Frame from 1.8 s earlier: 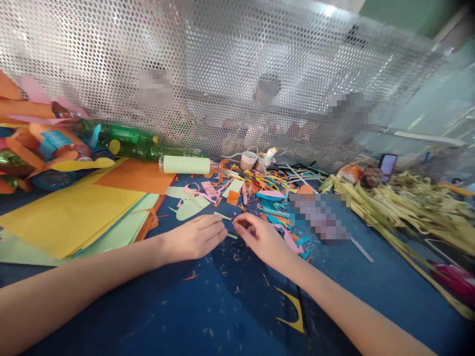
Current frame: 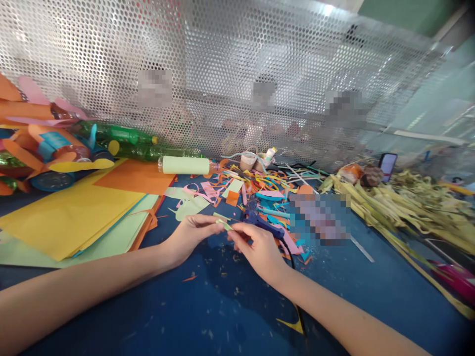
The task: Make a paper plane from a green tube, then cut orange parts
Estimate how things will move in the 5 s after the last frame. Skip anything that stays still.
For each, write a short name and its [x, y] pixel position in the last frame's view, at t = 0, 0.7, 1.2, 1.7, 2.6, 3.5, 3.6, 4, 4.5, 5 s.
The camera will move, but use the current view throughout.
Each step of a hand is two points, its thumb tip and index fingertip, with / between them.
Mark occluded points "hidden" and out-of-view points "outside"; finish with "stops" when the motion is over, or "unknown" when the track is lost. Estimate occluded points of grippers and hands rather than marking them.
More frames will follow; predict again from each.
dark blue hot glue gun: [260, 221] [260, 221] [260, 221] [260, 221] [260, 221] [257, 220] [257, 220] [262, 201] [275, 193] [269, 194]
left hand: [224, 228]/[228, 225] [222, 224]/[226, 226] [220, 224]/[215, 220] [219, 224]/[217, 224] [220, 223]/[219, 221] stops
right hand: [232, 232]/[227, 233] [231, 232]/[226, 232] [228, 233]/[225, 234] [226, 236]/[223, 238] [228, 232]/[227, 230] [254, 226]/[259, 218] [256, 231]/[256, 217] [264, 209]/[262, 203] [264, 199]/[266, 203] [266, 205]/[270, 198]

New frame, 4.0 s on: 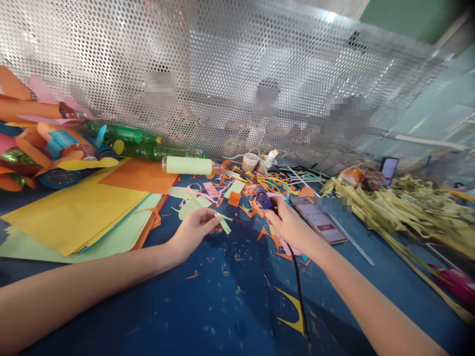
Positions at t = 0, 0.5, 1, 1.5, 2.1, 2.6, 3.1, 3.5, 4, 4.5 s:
small folded light green paper strip: [224, 224] [225, 226] [226, 227] [224, 226] [216, 215] [217, 219] stops
dark blue hot glue gun: [265, 202] [278, 194] [272, 195] [275, 194] [245, 219] [245, 220] stops
left hand: [224, 218]/[221, 219] [224, 219]/[222, 220] [225, 219]/[223, 220] [224, 219]/[222, 220] [215, 211]/[213, 211] [219, 215]/[217, 213] [217, 213]/[215, 212] [219, 215]/[217, 213] [216, 212]/[214, 211] [219, 215]/[218, 213]
right hand: [267, 210]/[264, 204] [267, 200]/[268, 204] [268, 206]/[272, 199] [265, 199]/[263, 205] [241, 228]/[242, 238] [239, 229]/[244, 239] [239, 229]/[247, 241] [239, 230]/[247, 240] [239, 231]/[246, 240] [241, 230]/[244, 237]

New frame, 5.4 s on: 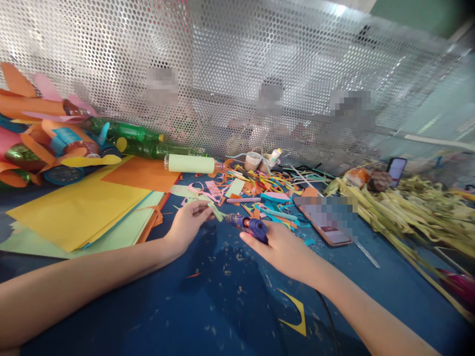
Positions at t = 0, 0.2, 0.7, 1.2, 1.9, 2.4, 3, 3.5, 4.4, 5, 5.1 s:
small folded light green paper strip: [216, 212] [217, 213] [218, 214] [224, 218] [230, 223] [232, 224] [231, 226] [232, 229] [232, 219] [227, 220] [227, 221]
dark blue hot glue gun: [248, 225] [261, 213] [269, 205] [270, 207] [272, 211] stops
left hand: [215, 208]/[214, 207] [216, 209]/[214, 207] [216, 210]/[215, 208] [222, 213]/[220, 211] [227, 223]/[226, 217] [229, 227]/[227, 224] [229, 229]/[229, 227] [227, 230]/[230, 230] [224, 223]/[225, 220] [219, 213]/[220, 210] [219, 213]/[220, 211]
right hand: [244, 234]/[251, 243] [252, 220]/[253, 222] [270, 215]/[272, 203] [254, 216]/[254, 210] [234, 231]/[236, 229] [238, 227]/[238, 226] [239, 229]/[237, 227] [238, 231]/[235, 230] [244, 224]/[241, 222] [238, 232]/[233, 224] [236, 234]/[231, 226]

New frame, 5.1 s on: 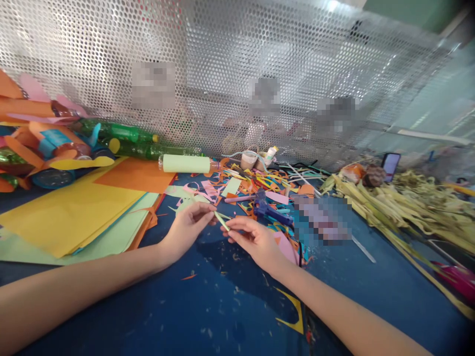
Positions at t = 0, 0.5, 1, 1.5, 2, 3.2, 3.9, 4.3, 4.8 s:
small folded light green paper strip: [222, 221] [223, 220] [226, 221] [226, 225] [221, 226] [225, 224] [231, 217] [231, 219] [228, 222]
light green paper wing: [183, 206] [183, 206] [183, 206] [183, 206] [183, 206] [213, 179] [206, 211] [202, 226] [201, 223]
light green paper wing: [176, 192] [176, 192] [176, 192] [176, 192] hidden [213, 167] [191, 210] [182, 213] [182, 213]
left hand: [214, 213]/[215, 211] [214, 215]/[215, 212] [221, 224]/[222, 222] [205, 207]/[210, 206] [194, 188]/[192, 190] [212, 170]/[210, 161] [217, 203]/[218, 201] [204, 225]/[217, 216] [215, 208]/[217, 184]
right hand: [231, 234]/[226, 226] [231, 233]/[227, 222] [236, 225]/[232, 221] [235, 227]/[230, 228] [231, 231]/[225, 232] [234, 230]/[229, 230] [241, 222]/[237, 222] [241, 225]/[236, 224] [237, 231]/[229, 224]

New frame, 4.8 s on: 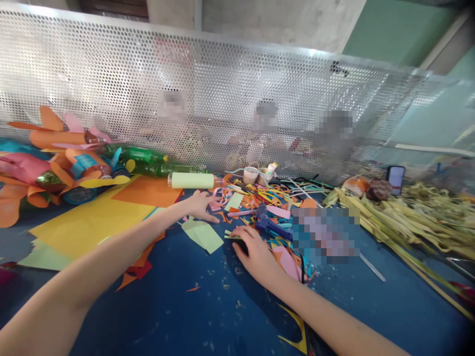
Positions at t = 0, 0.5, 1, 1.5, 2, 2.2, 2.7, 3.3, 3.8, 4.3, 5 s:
dark blue hot glue gun: [269, 223] [269, 223] [269, 223] [269, 223] [269, 223] [269, 223] [269, 223] [267, 221] [270, 207] [260, 231] [240, 243]
light green paper wing: [205, 235] [205, 235] [205, 235] [205, 235] [205, 235] [205, 235] [212, 242] [211, 243] [208, 239] [217, 229] [220, 247]
left hand: [218, 222]/[220, 199] [243, 193]/[242, 190] [216, 199]/[216, 192] [199, 214]/[208, 211] [216, 205]/[204, 212] [217, 204]/[213, 209] [216, 254]/[225, 239] [206, 243]/[220, 237] [207, 242]/[219, 224] [213, 221]/[215, 218] [218, 235]/[222, 231]
right hand: [238, 243]/[231, 237] [238, 244]/[230, 238] [239, 244]/[230, 237] [238, 244]/[230, 238] [238, 243]/[229, 237] [236, 243]/[227, 235] [237, 242]/[227, 237] [270, 228]/[269, 217] [263, 213]/[268, 210] [244, 230]/[245, 243] [232, 249]/[234, 254]

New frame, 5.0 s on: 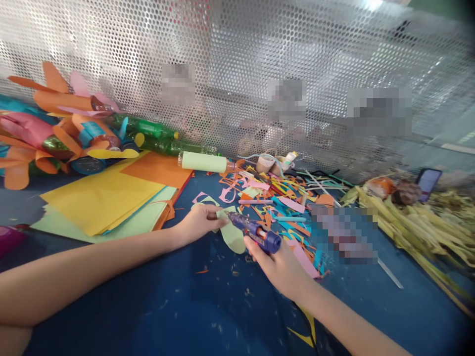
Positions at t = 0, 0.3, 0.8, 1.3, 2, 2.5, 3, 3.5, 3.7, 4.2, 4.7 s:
dark blue hot glue gun: [257, 233] [255, 233] [247, 236] [259, 230] [261, 228] [252, 233] [245, 239] [271, 222] [279, 209] [269, 214] hidden
light green paper wing: [233, 234] [232, 233] [230, 230] [232, 230] [232, 231] [232, 235] [229, 233] [232, 231] [232, 234] [235, 267] [234, 266]
left hand: [231, 223]/[235, 218] [230, 223]/[235, 219] [228, 226]/[235, 222] [229, 222]/[235, 212] [229, 223]/[234, 207] [227, 224]/[231, 208] [225, 227]/[232, 211] [227, 224]/[230, 208] [227, 226]/[229, 207] [235, 254]/[242, 230] [234, 254]/[242, 229]
right hand: [248, 239]/[248, 244] [245, 238]/[247, 241] [239, 242]/[235, 237] [248, 234]/[248, 235] [249, 232]/[248, 232] [245, 238]/[244, 242] [238, 244]/[235, 245] [259, 226]/[262, 228] [275, 215]/[278, 205] [271, 221]/[272, 209] [251, 225]/[249, 227]

